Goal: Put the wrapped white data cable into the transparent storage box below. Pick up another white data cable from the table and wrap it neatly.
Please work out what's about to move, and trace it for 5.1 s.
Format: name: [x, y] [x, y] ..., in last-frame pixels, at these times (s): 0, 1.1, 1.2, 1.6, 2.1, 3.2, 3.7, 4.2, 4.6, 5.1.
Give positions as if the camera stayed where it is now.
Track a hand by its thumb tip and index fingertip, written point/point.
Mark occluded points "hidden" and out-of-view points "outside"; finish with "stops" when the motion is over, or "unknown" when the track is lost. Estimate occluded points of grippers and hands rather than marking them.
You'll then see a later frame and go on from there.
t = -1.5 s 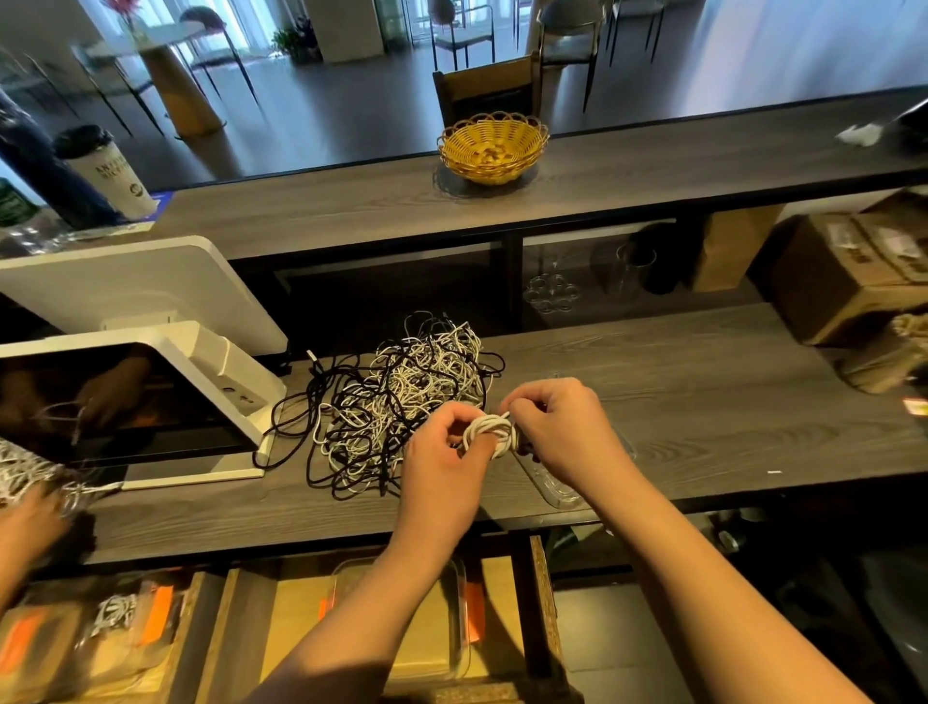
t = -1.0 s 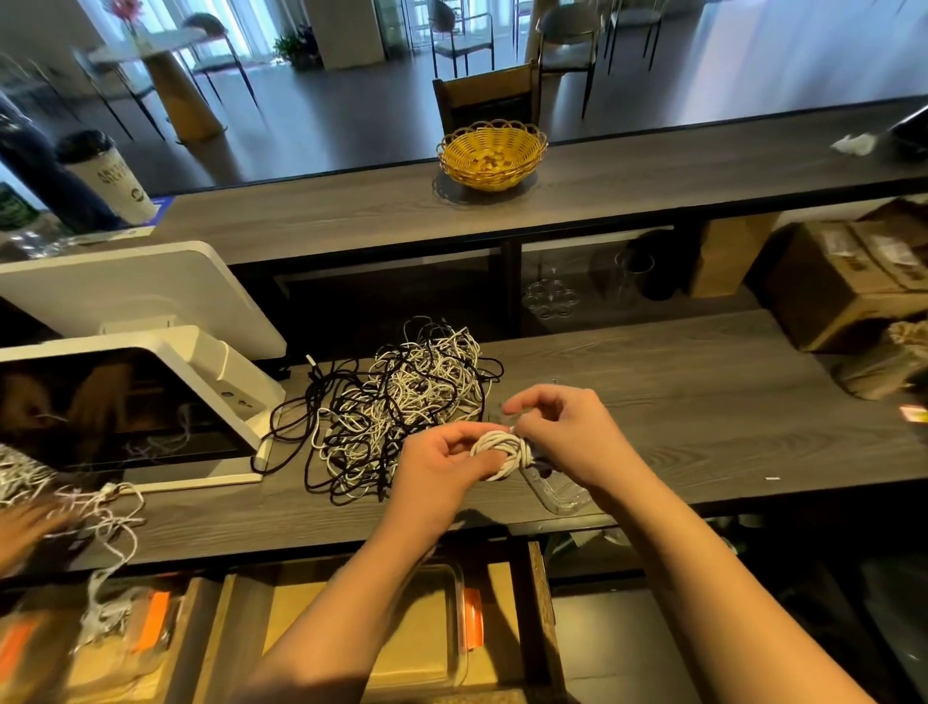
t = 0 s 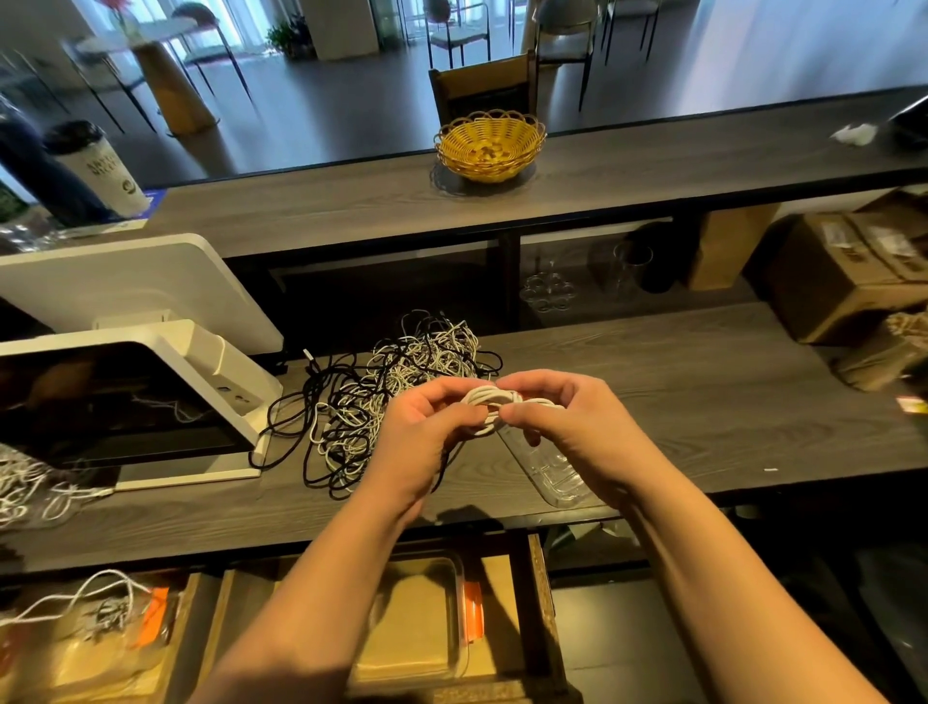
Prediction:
small coiled white data cable: [492, 404] [497, 396] [500, 404] [503, 426] [466, 452] [409, 591] [391, 626] stops
left hand: [486, 413]/[491, 390] [479, 404]/[500, 428] [478, 409]/[501, 435] [473, 431]/[499, 439] [432, 457]/[420, 505] [371, 591]/[364, 583] [364, 507]/[378, 492] [389, 383]/[400, 378] [402, 400]/[402, 404] [382, 345]/[391, 355]
right hand: [503, 414]/[494, 388] [512, 412]/[515, 397] [513, 418]/[513, 403] [518, 419]/[502, 428] [463, 449]/[460, 455] [388, 585]/[410, 578] [415, 490]/[408, 499] [417, 388]/[408, 387] [414, 399]/[412, 397] [399, 323]/[400, 321]

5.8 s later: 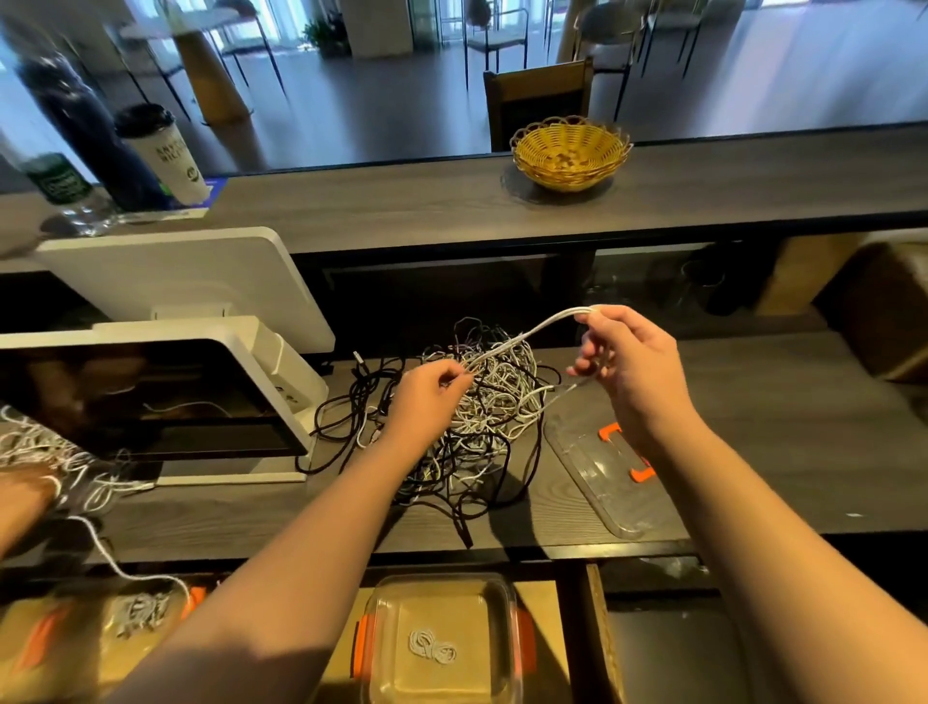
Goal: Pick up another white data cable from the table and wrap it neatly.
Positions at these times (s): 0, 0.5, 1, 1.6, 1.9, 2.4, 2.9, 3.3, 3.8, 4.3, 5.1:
long white data cable: [528, 332] [538, 336] [524, 350] [509, 323] [506, 308] [510, 347] [495, 310] [539, 328] [491, 376] [511, 294] [487, 415]
left hand: [471, 375]/[472, 383] [476, 317]/[487, 327] [528, 341]/[526, 349] [436, 365]/[448, 378] [468, 284]/[483, 286] [493, 350]/[494, 367] [389, 354]/[407, 368] [487, 313]/[495, 358] [433, 400]/[444, 444] [421, 299]/[422, 348] [380, 453]/[385, 486]
right hand: [584, 319]/[572, 319] [601, 383]/[585, 380] [529, 352]/[513, 353] [586, 317]/[576, 325] [561, 343]/[556, 341] [529, 333]/[524, 355] [624, 288]/[604, 307] [582, 297]/[571, 281] [548, 323]/[560, 357] [585, 322]/[583, 325] [581, 351]/[579, 381]

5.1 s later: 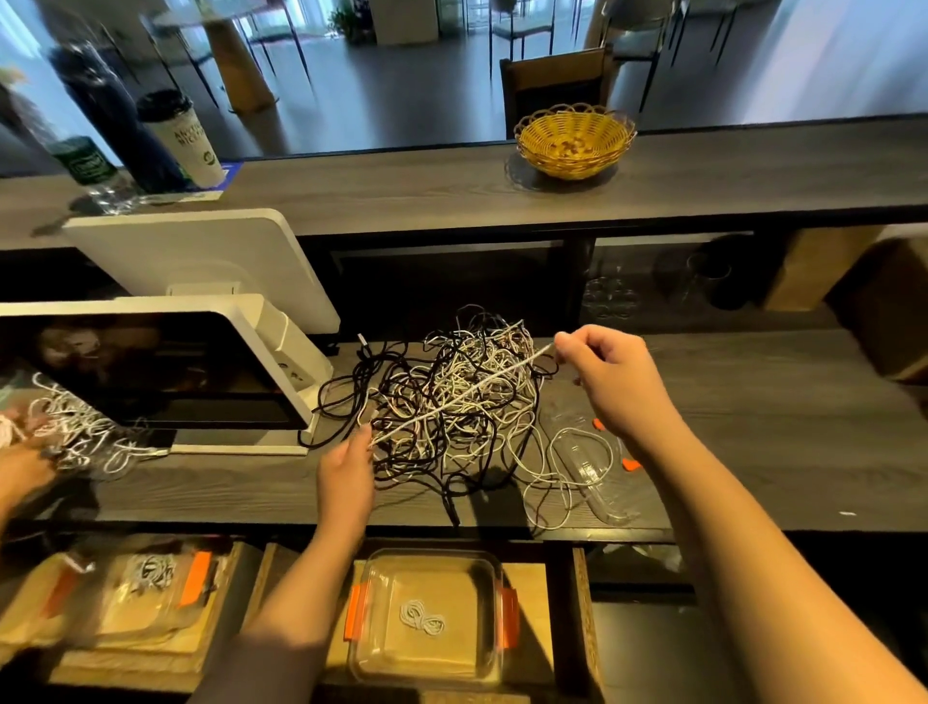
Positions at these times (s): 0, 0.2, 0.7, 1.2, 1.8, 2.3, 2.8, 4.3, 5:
long white data cable: [467, 392] [476, 388] [469, 433] [483, 425] [487, 452] [493, 449] [479, 484] [534, 464] [485, 451]
left hand: [368, 425]/[370, 455] [391, 408]/[387, 450] [456, 402]/[458, 446] [441, 423]/[451, 466] [473, 420]/[508, 412] [478, 418]/[515, 407] [403, 394]/[458, 376] [554, 467]/[584, 512] [437, 392]/[487, 367]
right hand: [558, 331]/[554, 361] [553, 390]/[549, 374] [476, 431]/[477, 451] [506, 444]/[508, 477] [505, 454]/[501, 488] [515, 457]/[505, 484] [501, 482]/[504, 520] [565, 429]/[572, 438] [537, 491]/[532, 507]

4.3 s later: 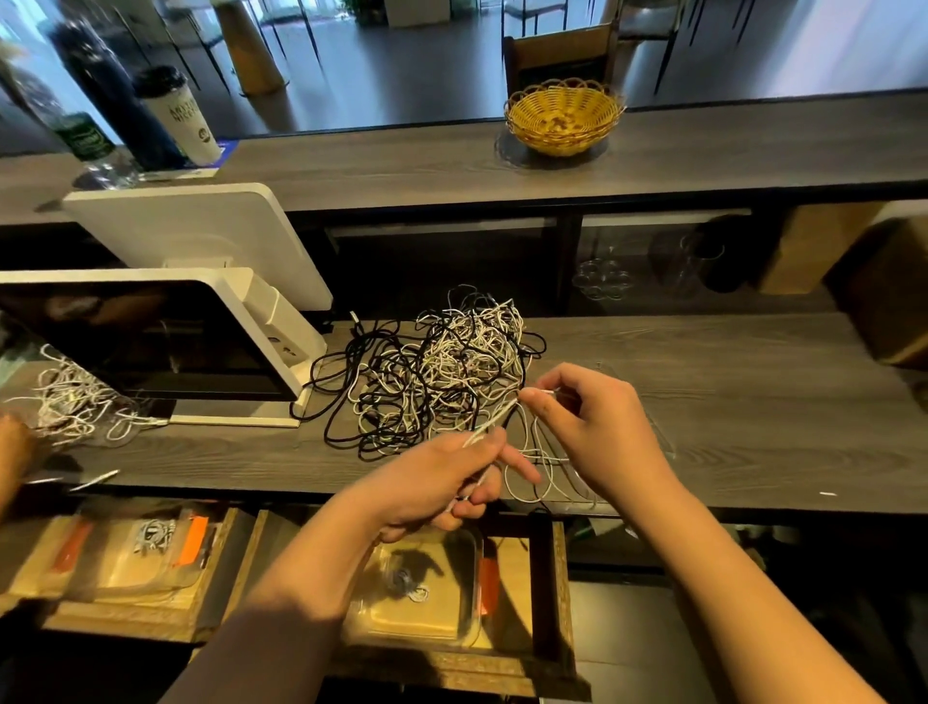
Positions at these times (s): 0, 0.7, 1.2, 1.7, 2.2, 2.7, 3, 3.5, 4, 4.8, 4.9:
long white data cable: [490, 425] [445, 412] [434, 460] [431, 451] [399, 454] [382, 438] [348, 457] [338, 423] [313, 484] [378, 514] [376, 510]
left hand: [508, 427]/[537, 472] [397, 354]/[448, 332] [388, 370]/[444, 358] [429, 404]/[484, 440] [434, 473]/[421, 532] [389, 436]/[427, 461] [354, 401]/[410, 412] [326, 360]/[385, 352] [337, 356]/[385, 349] [403, 550]/[412, 564] [398, 535]/[407, 567]
right hand: [521, 392]/[529, 401] [494, 452]/[490, 468] [432, 523]/[443, 556] [415, 490]/[409, 504] [406, 432]/[441, 442] [419, 432]/[459, 466] [396, 449]/[408, 484] [372, 472]/[374, 497] [304, 494]/[308, 517] [414, 419]/[450, 422] [423, 416]/[461, 422]

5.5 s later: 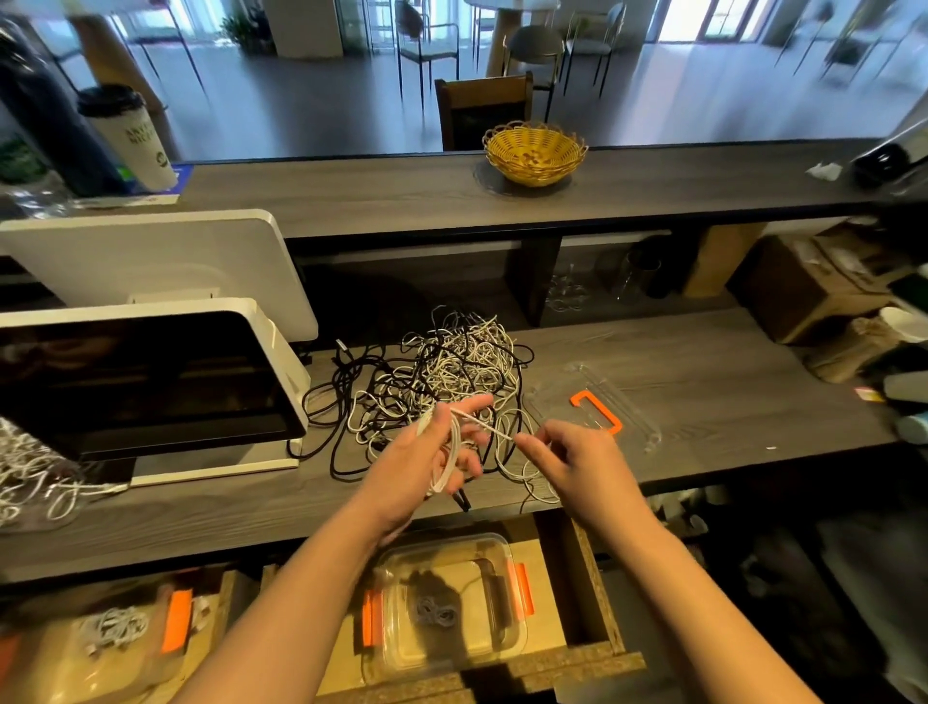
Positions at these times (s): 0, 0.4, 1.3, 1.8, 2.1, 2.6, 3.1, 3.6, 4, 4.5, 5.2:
long white data cable: [447, 447] [410, 430] [448, 481] [482, 519] [469, 519] [428, 418] [414, 418] [455, 434] [471, 479] [470, 484] [468, 436]
left hand: [449, 400]/[491, 395] [373, 377]/[423, 358] [466, 403]/[505, 504] [516, 539]/[529, 570] [501, 482]/[533, 501] [396, 372]/[439, 347] [380, 369]/[419, 349] [435, 379]/[492, 382] [475, 405]/[515, 492] [492, 460]/[516, 507] [445, 377]/[506, 370]
right hand: [513, 436]/[528, 458] [451, 485]/[470, 512] [451, 480]/[455, 485] [526, 439]/[539, 439] [540, 439]/[555, 448] [505, 466]/[507, 484] [457, 511]/[455, 522] [450, 506]/[434, 513] [490, 441]/[491, 442] [507, 439]/[506, 438] [511, 447]/[507, 454]

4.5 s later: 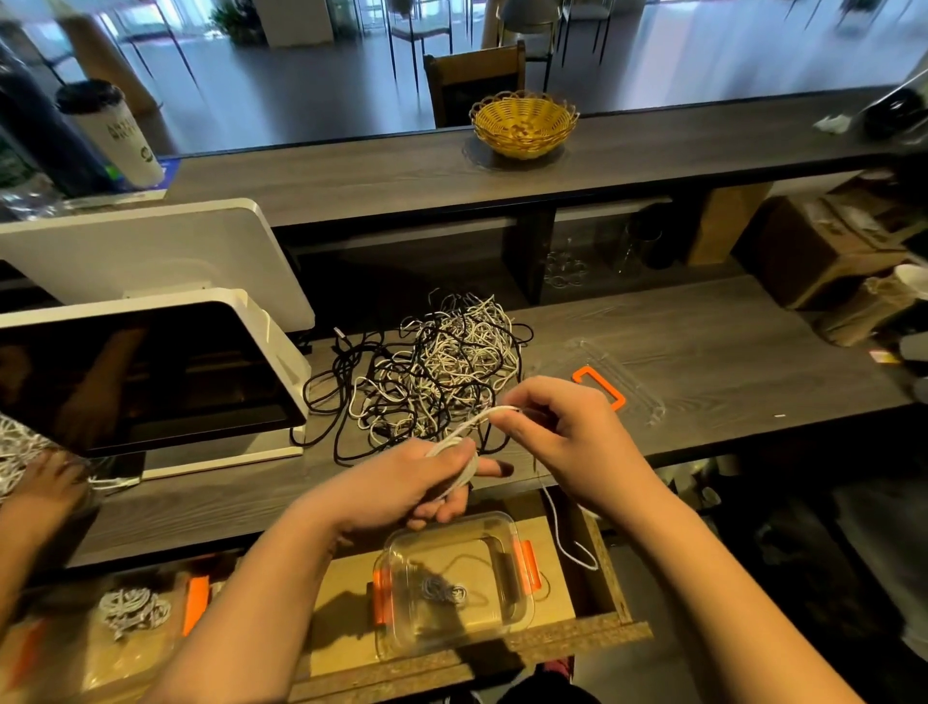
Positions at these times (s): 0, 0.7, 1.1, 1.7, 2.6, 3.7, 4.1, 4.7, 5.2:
long white data cable: [457, 462] [454, 414] [452, 395] [499, 385] [499, 374] [395, 361] [398, 369] [462, 358] [463, 356]
left hand: [477, 437]/[505, 483] [427, 356]/[489, 345] [412, 348]/[456, 317] [543, 384]/[515, 408] [521, 368]/[523, 395] [395, 350]/[417, 368] [406, 350]/[426, 367] [418, 314]/[463, 304] [421, 313]/[467, 310]
right hand: [492, 415]/[492, 415] [498, 423]/[495, 431] [522, 443]/[521, 450] [554, 397]/[541, 422] [534, 392]/[523, 379] [588, 312]/[565, 338] [564, 338]/[561, 375] [510, 369]/[513, 399] [493, 427]/[501, 458]

